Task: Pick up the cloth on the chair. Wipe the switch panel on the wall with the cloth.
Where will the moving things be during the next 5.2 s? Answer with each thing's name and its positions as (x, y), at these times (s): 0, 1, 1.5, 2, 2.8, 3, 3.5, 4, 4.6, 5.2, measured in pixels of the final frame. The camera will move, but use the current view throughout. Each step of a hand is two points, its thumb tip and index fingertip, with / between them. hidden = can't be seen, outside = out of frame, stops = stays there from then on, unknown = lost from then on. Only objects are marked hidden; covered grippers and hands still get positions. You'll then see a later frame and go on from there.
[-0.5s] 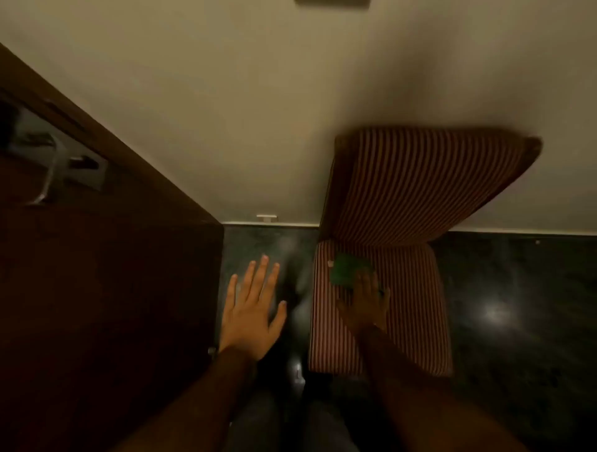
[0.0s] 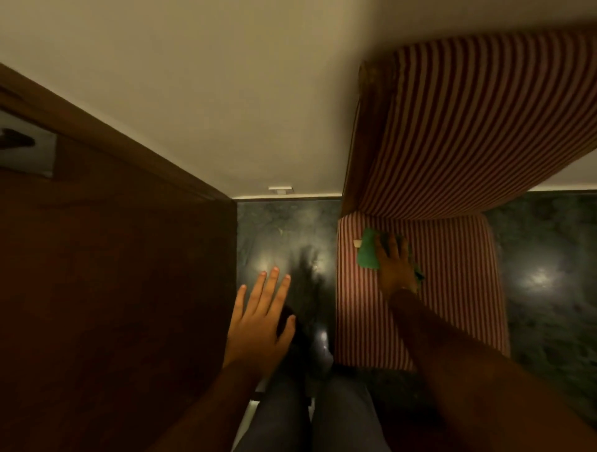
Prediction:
green cloth: (384, 255) hidden outside hidden hidden hidden outside hidden hidden hidden

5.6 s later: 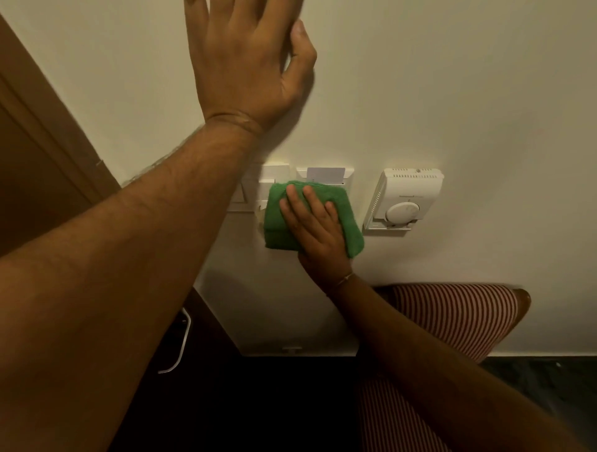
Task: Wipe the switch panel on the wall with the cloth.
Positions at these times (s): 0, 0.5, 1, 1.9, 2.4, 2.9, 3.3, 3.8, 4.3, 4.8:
green cloth: (312, 218) (331, 216) (336, 213) (318, 211) (318, 221) (342, 253) (340, 260) (332, 225) (363, 244) (390, 396)
left hand: (284, 22)/outside (286, 22)/outside (285, 17)/outside (286, 23)/outside (284, 23)/outside (287, 13)/outside (287, 12)/outside (287, 14)/outside (287, 13)/outside (303, 155)/(284, 99)
right hand: (312, 224)/(292, 195) (286, 234)/(325, 185) (308, 215)/(325, 184) (292, 218)/(297, 184) (295, 224)/(284, 201) (324, 248)/(321, 227) (381, 249)/(371, 238) (290, 226)/(298, 193) (335, 242)/(325, 219) (411, 371)/(403, 354)

